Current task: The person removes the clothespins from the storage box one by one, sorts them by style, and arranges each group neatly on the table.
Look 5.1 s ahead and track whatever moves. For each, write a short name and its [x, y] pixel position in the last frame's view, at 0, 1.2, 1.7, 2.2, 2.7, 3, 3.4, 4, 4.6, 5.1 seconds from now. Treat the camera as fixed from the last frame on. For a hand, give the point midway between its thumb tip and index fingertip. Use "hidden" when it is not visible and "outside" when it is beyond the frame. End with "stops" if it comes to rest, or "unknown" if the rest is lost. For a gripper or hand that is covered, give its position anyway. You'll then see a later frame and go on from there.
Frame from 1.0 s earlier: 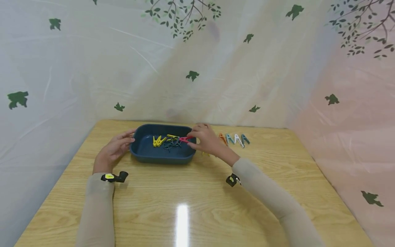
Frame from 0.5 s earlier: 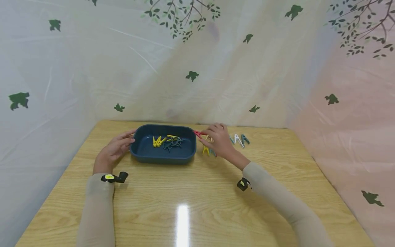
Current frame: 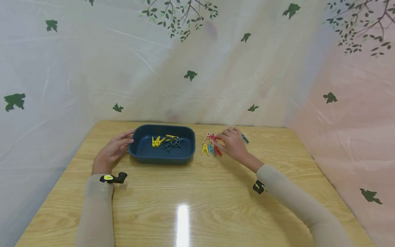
red clothespin: [214, 139] [224, 148] stops
right hand: [216, 141] [226, 151] [225, 153] [225, 154] [224, 155] [224, 155] [223, 153] [217, 149] [200, 138] [180, 133]

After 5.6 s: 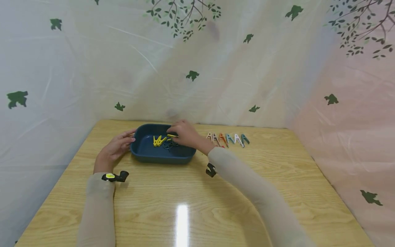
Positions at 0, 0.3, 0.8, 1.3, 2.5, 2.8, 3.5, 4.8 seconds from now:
yellow clothespin: [156, 141] [156, 141] [156, 141] [156, 141] [158, 148] [157, 150] [160, 146] [199, 137]
right hand: [170, 135] [167, 137] [165, 138] [165, 139] [162, 148] [162, 149] [165, 146] [204, 138]

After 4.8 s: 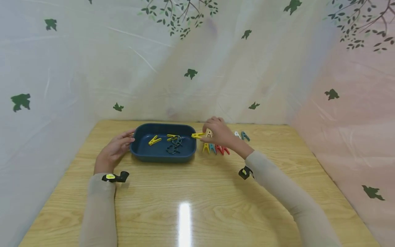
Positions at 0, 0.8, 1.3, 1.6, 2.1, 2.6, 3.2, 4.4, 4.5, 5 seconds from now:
yellow clothespin: [198, 136] [223, 137] [233, 142] [236, 145] [235, 147] [235, 149] [232, 149] hidden hidden [233, 149]
right hand: [203, 137] [228, 140] [236, 145] [239, 148] [239, 150] [238, 154] [234, 155] [210, 138] [203, 136] [180, 135]

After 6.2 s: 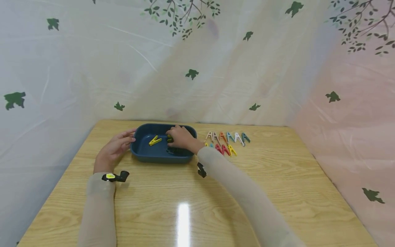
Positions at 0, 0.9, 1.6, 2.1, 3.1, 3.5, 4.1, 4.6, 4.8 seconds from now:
yellow clothespin: [170, 138] [171, 139] [169, 140] [173, 140] [186, 137] [198, 134] [220, 135] [235, 140] [238, 143]
right hand: [167, 139] [168, 140] [167, 142] [172, 141] [190, 137] [203, 135] [225, 136] [239, 142] [243, 144]

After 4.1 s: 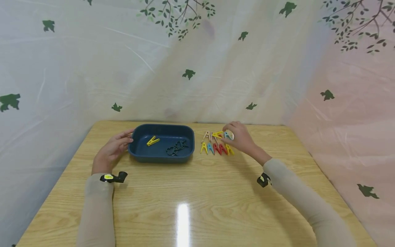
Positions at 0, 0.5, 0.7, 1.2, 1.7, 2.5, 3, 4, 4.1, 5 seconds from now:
yellow clothespin: [217, 134] [232, 139] [235, 142] [237, 146] [238, 147] [238, 148] [237, 149] hidden hidden [237, 148]
right hand: [222, 136] [236, 141] [240, 143] [242, 147] [243, 151] [241, 153] [239, 154] [203, 134] [196, 133] [159, 140]

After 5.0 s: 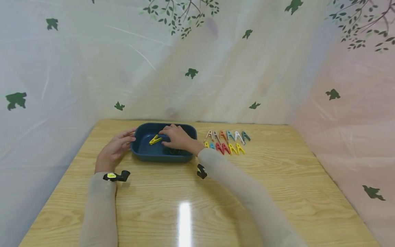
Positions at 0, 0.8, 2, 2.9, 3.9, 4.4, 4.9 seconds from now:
yellow clothespin: [155, 140] [155, 141] [159, 142] [175, 139] [214, 135] [235, 137] [246, 140]
right hand: [161, 138] [156, 141] [165, 142] [179, 139] [220, 136] [239, 139] [250, 141]

